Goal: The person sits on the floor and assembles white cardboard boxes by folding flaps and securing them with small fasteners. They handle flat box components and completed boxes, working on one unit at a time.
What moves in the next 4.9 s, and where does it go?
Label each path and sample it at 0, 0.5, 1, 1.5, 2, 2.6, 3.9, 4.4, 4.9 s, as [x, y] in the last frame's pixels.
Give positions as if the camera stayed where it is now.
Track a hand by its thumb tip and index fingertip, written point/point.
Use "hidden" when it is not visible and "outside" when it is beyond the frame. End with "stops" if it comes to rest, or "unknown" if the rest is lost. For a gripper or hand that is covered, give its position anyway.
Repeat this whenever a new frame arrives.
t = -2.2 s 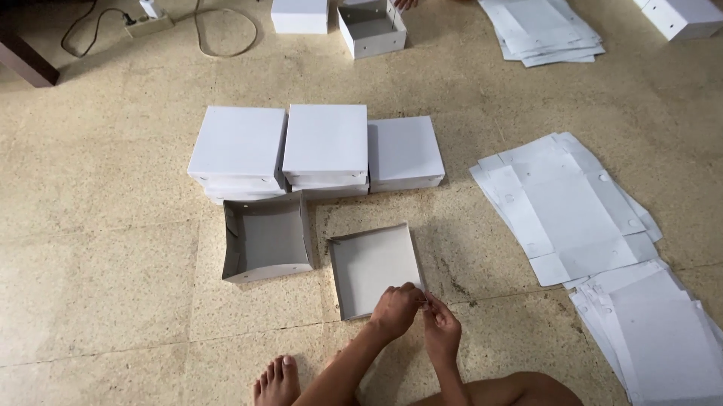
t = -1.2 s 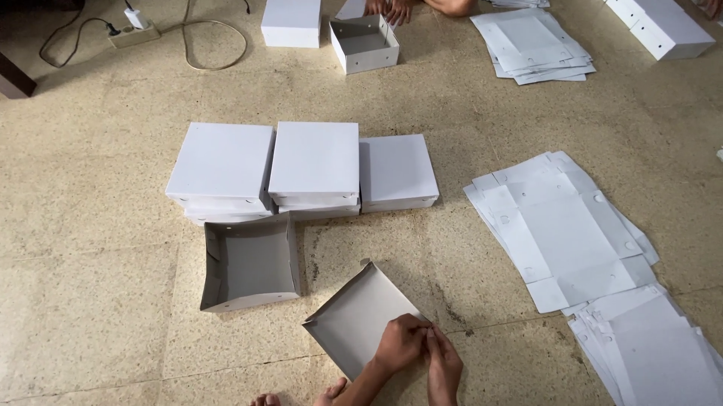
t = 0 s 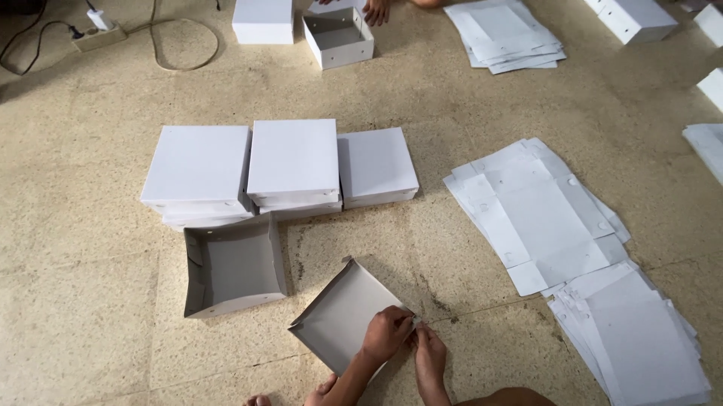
shallow white cardboard box lid with grey inside: [350, 319] [346, 323] [348, 322] [353, 321] [373, 284] [371, 286] [364, 289] [368, 282] [367, 275]
left hand: [410, 319]/[415, 319] [401, 322]/[410, 323] [406, 322]/[408, 321] [414, 337]/[418, 326] [386, 339]/[404, 330] [326, 334]/[335, 326] [318, 343]/[332, 337] [335, 321]/[321, 294] [333, 310]/[326, 288]
right hand: [421, 325]/[414, 323] [415, 327]/[408, 328] [413, 329]/[412, 327] [421, 332]/[418, 327] [419, 334]/[420, 316] [412, 328]/[413, 325] [406, 334]/[407, 333] [404, 328]/[407, 312] [397, 324]/[404, 300]

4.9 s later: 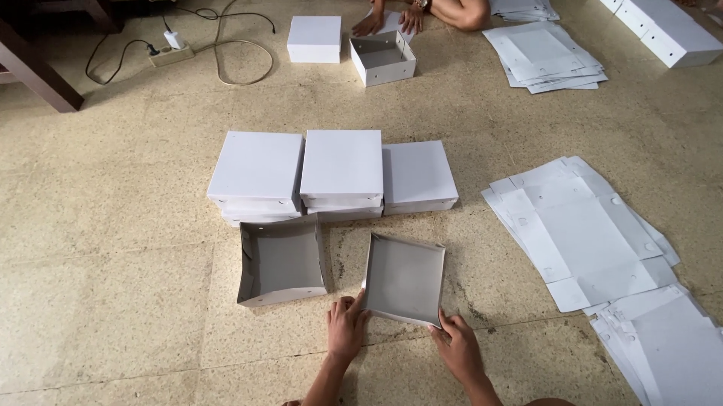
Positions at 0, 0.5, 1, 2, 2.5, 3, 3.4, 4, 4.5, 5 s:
left hand: [368, 311]/[363, 290] [369, 311]/[359, 293] [368, 314]/[365, 297] [371, 306]/[363, 303] [370, 303]/[362, 297] [381, 318]/[368, 299] [370, 322]/[366, 304] [367, 320]/[367, 313] [364, 323]/[364, 317] [367, 326]/[365, 311]
right hand: [430, 330]/[438, 307] [431, 326]/[438, 307] [431, 326]/[437, 303] [440, 309]/[449, 303] [440, 312]/[450, 305] [448, 312]/[453, 300] [443, 348]/[454, 313] [438, 340]/[454, 306] [438, 331]/[438, 329] [436, 336]/[435, 330]

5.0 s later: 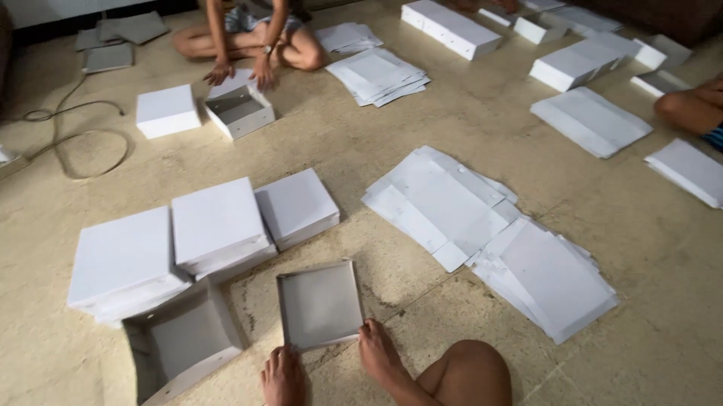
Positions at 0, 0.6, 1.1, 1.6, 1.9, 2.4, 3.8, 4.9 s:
left hand: [297, 360]/[292, 347] [294, 353]/[287, 338] [295, 353]/[284, 340] [288, 350]/[284, 338] [287, 349]/[287, 343] [291, 353]/[287, 341] [291, 355]/[289, 349] [286, 359]/[295, 348]
right hand: [361, 339]/[360, 334] [358, 337]/[360, 318] [358, 337]/[362, 316] [358, 335]/[362, 314] [359, 333]/[361, 317] [357, 333]/[359, 320] [355, 333]/[359, 325] [369, 338]/[367, 334]

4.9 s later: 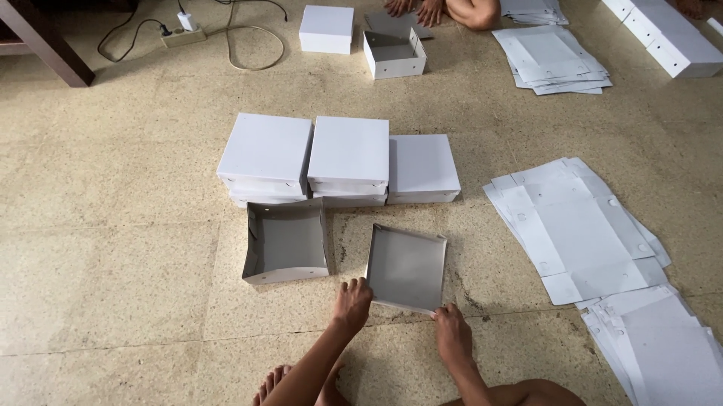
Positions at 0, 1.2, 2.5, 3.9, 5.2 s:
left hand: [357, 300]/[366, 295] [358, 304]/[360, 304] [395, 307]/[390, 282] [417, 342]/[417, 320] [392, 327]/[395, 322]
right hand: [438, 321]/[437, 317] [436, 323]/[435, 321] [427, 333]/[427, 312] [421, 319]/[424, 326] [414, 313]/[453, 286]

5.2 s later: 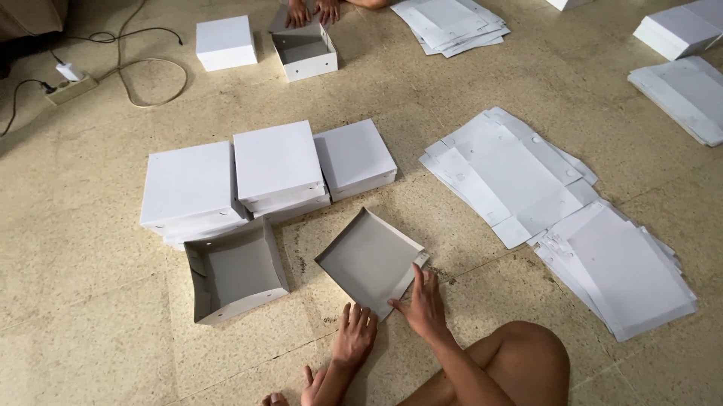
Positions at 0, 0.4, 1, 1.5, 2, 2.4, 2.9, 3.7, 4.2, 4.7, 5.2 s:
shallow white cardboard box lid with grey inside: [372, 262] [374, 259] [363, 260] [359, 256] [357, 264] [364, 271] [365, 271] [363, 269] stops
left hand: [369, 321]/[370, 315] [360, 321]/[367, 313] [351, 309]/[349, 305] [365, 330]/[375, 304] [290, 403]/[277, 393] [370, 328]/[372, 307] [339, 323]/[330, 300] [330, 307]/[331, 303] [329, 308]/[335, 305] [324, 302]/[323, 296] [325, 303]/[325, 298]
right hand: [385, 301]/[416, 263] [390, 298]/[402, 274] [415, 284]/[413, 261] [416, 290]/[405, 262] [413, 285]/[403, 264] [410, 290]/[407, 283] [411, 287]/[413, 281] [409, 292]/[411, 288] [408, 292]/[408, 296] [404, 290]/[405, 282] [404, 290]/[406, 287]

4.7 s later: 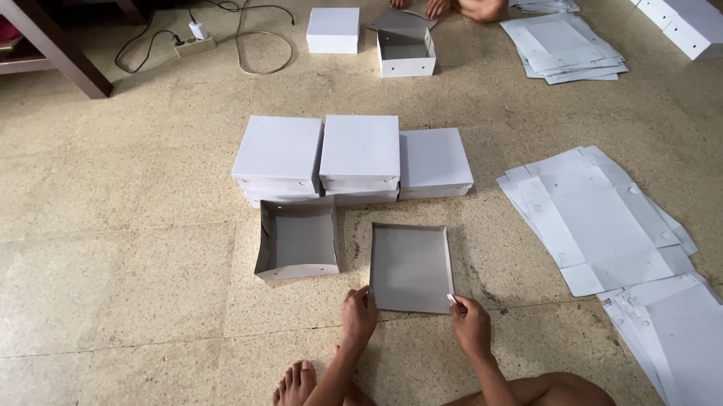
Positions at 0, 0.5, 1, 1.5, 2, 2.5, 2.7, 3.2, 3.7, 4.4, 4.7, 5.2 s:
left hand: [370, 292]/[369, 286] [370, 293]/[371, 288] [369, 300]/[374, 299] [382, 299]/[376, 290] [374, 304]/[385, 299] [400, 323]/[411, 320] [433, 328]/[441, 327] [444, 335]/[452, 339] [427, 317]/[437, 317] stops
right hand: [452, 304]/[454, 296] [451, 304]/[453, 302] [451, 306]/[451, 306] [442, 317]/[456, 286] [455, 313]/[455, 301] [469, 300]/[470, 280] [459, 300]/[492, 281] [450, 321]/[446, 308] [434, 316]/[431, 310] [438, 320]/[428, 322] [438, 316]/[428, 322] [437, 316]/[435, 332]

